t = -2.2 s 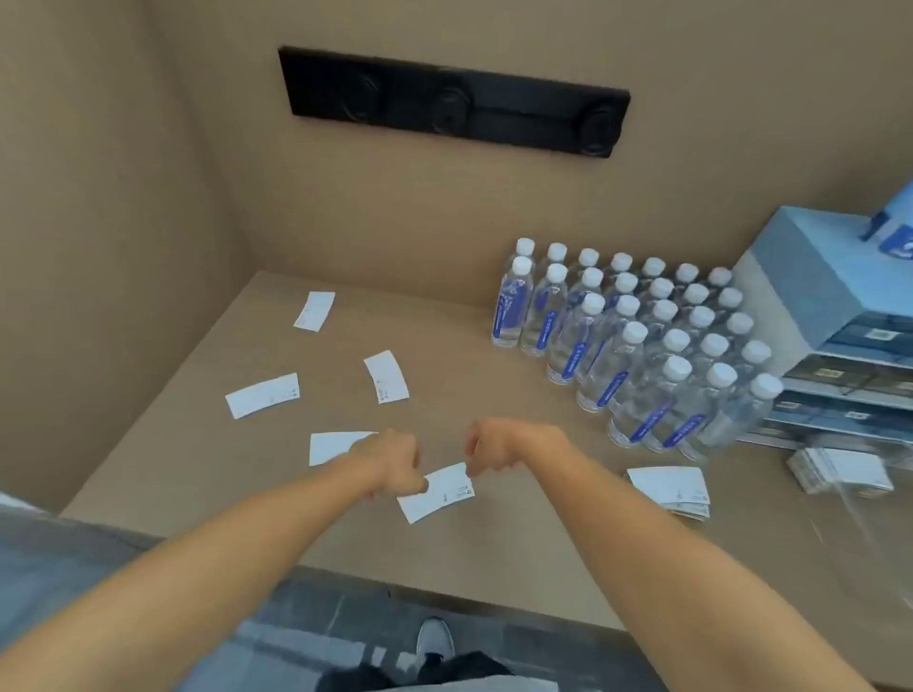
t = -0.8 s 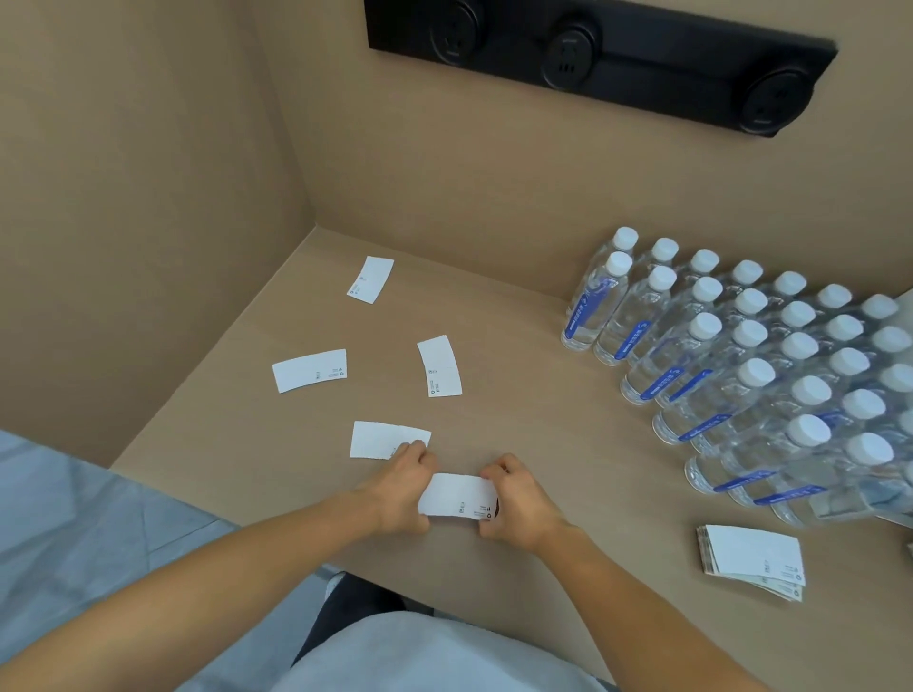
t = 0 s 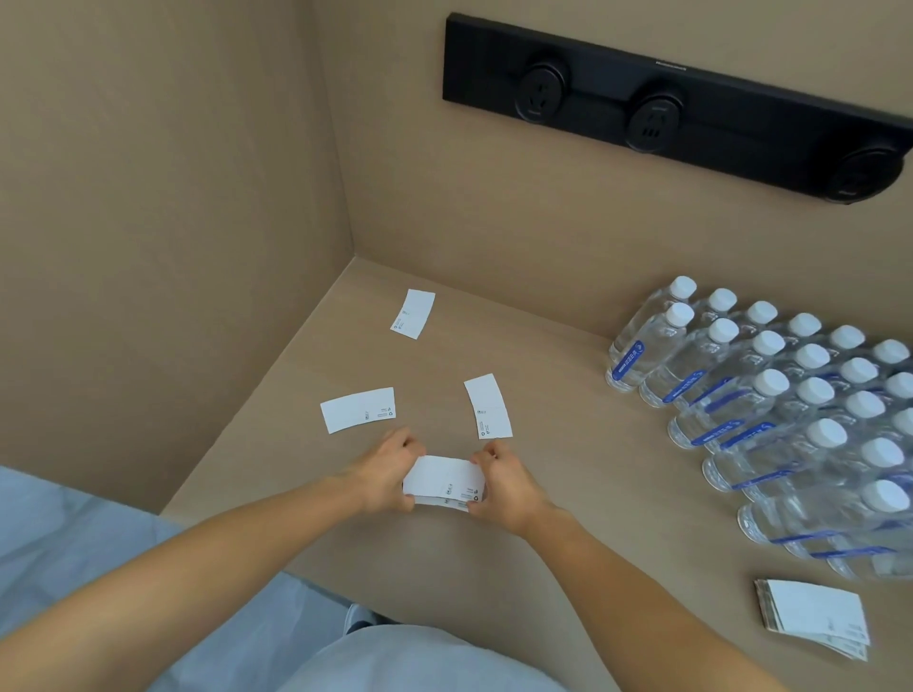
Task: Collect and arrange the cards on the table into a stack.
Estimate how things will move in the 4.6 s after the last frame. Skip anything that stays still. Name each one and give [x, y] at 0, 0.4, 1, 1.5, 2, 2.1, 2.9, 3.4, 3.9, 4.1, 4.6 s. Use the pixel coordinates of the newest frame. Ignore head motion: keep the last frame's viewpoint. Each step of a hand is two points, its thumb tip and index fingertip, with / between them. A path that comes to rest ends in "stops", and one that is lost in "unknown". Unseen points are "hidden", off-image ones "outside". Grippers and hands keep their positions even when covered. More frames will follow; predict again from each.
white curved card: [358, 408] [358, 408] [358, 408] [358, 408] [359, 408] [359, 409] [365, 419] [431, 452] [447, 478] [443, 486] [443, 489]
left hand: [414, 494]/[421, 452] [411, 498]/[416, 465] [413, 502]/[418, 477] [387, 483]/[382, 456] [326, 415]/[325, 393] [326, 413]/[321, 394] [342, 433]/[340, 404] [412, 470]/[411, 433] [424, 496]/[423, 460] [418, 497]/[422, 466] [416, 500]/[425, 471]
right hand: [471, 499]/[478, 466] [468, 501]/[475, 488] [476, 509]/[475, 484] [442, 474]/[447, 450] [390, 422]/[390, 399] [383, 415]/[383, 390] [389, 429]/[390, 402] [457, 470]/[459, 432] [470, 497]/[475, 464] [468, 500]/[471, 471] [475, 505]/[474, 479]

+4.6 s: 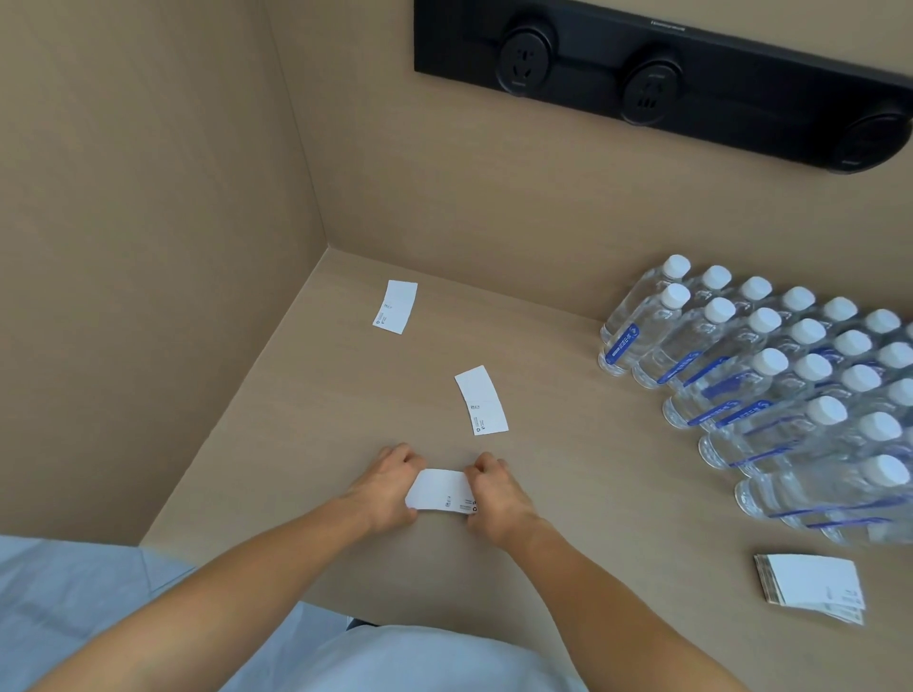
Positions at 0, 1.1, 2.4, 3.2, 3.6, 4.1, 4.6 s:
white curved card: [482, 399] [483, 404] [463, 444] [445, 486] stops
left hand: [414, 505]/[421, 474] [458, 383]/[477, 372] [436, 447]/[444, 416] [422, 508]/[421, 467] [419, 507]/[421, 468] [417, 500]/[418, 478] [413, 504]/[414, 474]
right hand: [476, 505]/[472, 478] [482, 419]/[507, 407] [474, 475]/[490, 439] [467, 513]/[470, 466] [472, 510]/[469, 474] [480, 500]/[475, 481] [474, 505]/[472, 476]

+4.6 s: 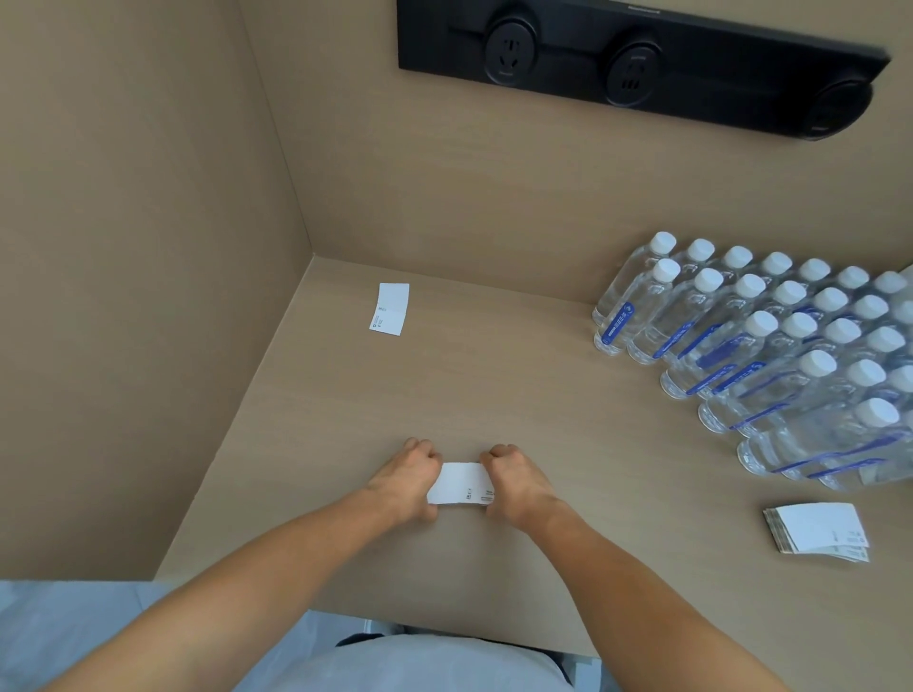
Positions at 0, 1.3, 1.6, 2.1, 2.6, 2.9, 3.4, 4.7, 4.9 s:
white curved card: [461, 484] [444, 493] [444, 493] [444, 493] [444, 493] [444, 493] [444, 493] hidden hidden
white curved card: [389, 308] [390, 308] [391, 308] [389, 318] [382, 353] [399, 384] [442, 451] [466, 485] [464, 485]
left hand: [434, 502]/[431, 472] [356, 293]/[384, 287] [360, 274]/[398, 275] [369, 295]/[389, 290] [364, 346]/[367, 327] [377, 385]/[376, 363] [424, 463]/[410, 437] [440, 496]/[431, 471] [442, 497]/[430, 472]
right hand: [495, 495]/[489, 467] [374, 326]/[402, 326] [369, 321]/[404, 316] [376, 324]/[403, 318] [388, 368]/[406, 344] [413, 403]/[425, 369] [464, 476]/[465, 432] [493, 503]/[485, 469] [489, 497]/[484, 465]

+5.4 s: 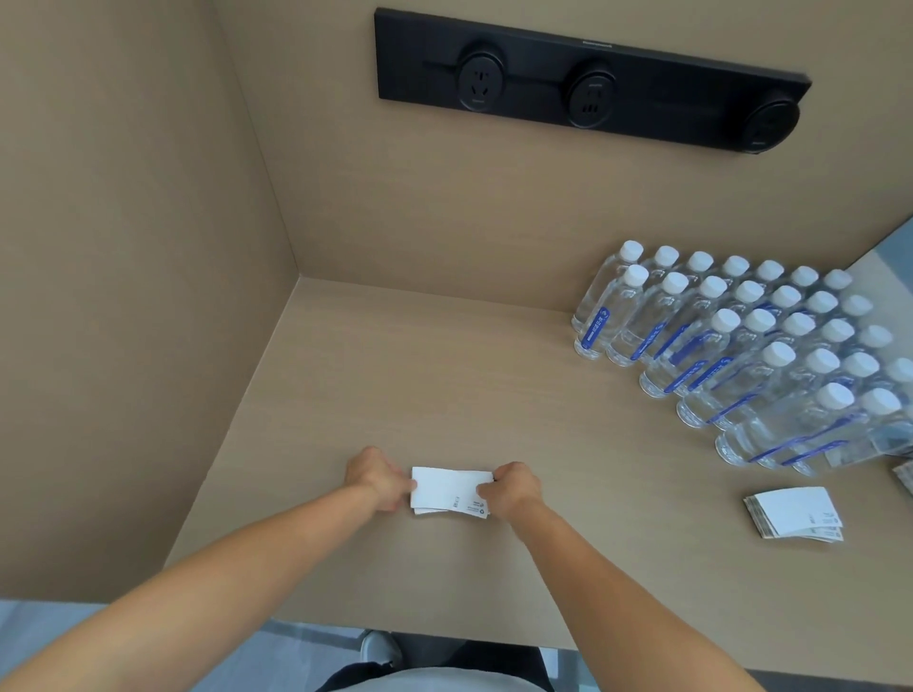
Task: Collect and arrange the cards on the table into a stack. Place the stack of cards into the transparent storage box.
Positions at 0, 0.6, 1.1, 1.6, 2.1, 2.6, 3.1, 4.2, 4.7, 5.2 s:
white curved card: [451, 489] [460, 490] [595, 528] [794, 575] [828, 577] [831, 513] [810, 502] [794, 508] [799, 514] [816, 517]
stack of white cards: [795, 514] [795, 514] [795, 514] [795, 514] [795, 514] [795, 514] [795, 514] [803, 528] [809, 532] [821, 535]
left hand: [413, 489]/[400, 484] [426, 494]/[420, 478] [559, 525]/[568, 499] [772, 594]/[771, 553] [813, 602]/[788, 564] [810, 530]/[786, 502] [802, 528]/[773, 496] [792, 539]/[763, 494] [791, 534]/[769, 499] [769, 456]/[751, 498]
right hand: [488, 490]/[486, 493] [498, 500]/[494, 493] [622, 555]/[627, 541] [815, 623]/[820, 597] [862, 621]/[852, 588] [870, 543]/[861, 508] [845, 527]/[832, 495] [830, 543]/[802, 488] [836, 536]/[814, 500] [858, 480]/[843, 492]

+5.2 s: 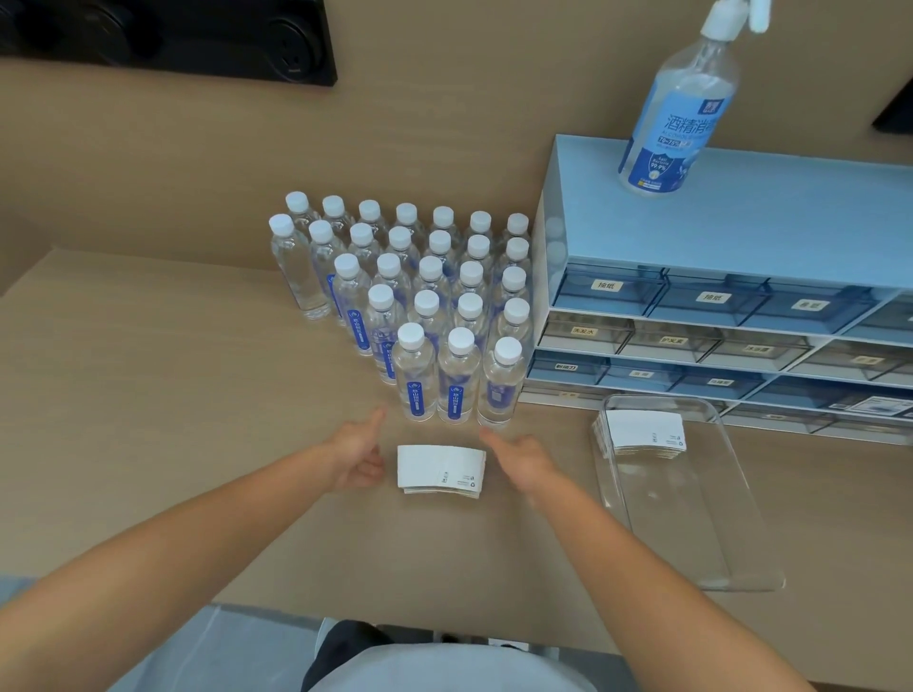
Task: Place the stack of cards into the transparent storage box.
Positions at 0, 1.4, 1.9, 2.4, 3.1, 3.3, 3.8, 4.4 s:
white curved card: [441, 467] [440, 469] [443, 495] [537, 551] [696, 484] [683, 487] [659, 490] [658, 496]
stack of white cards: [441, 485] [441, 484] [442, 507] [536, 567] [704, 497] [692, 498] [667, 498] [666, 503]
left hand: [391, 404]/[387, 449] [415, 499]/[421, 460] [411, 507]/[421, 484] [499, 565]/[512, 529] [668, 502]/[665, 464] [663, 509]/[655, 469] [636, 507]/[631, 469] [634, 497]/[634, 466]
right hand: [477, 427]/[498, 443] [472, 501]/[463, 455] [473, 511]/[463, 480] [567, 582]/[559, 541] [740, 508]/[720, 471] [726, 511]/[702, 472] [698, 496]/[674, 470] [694, 494]/[667, 460]

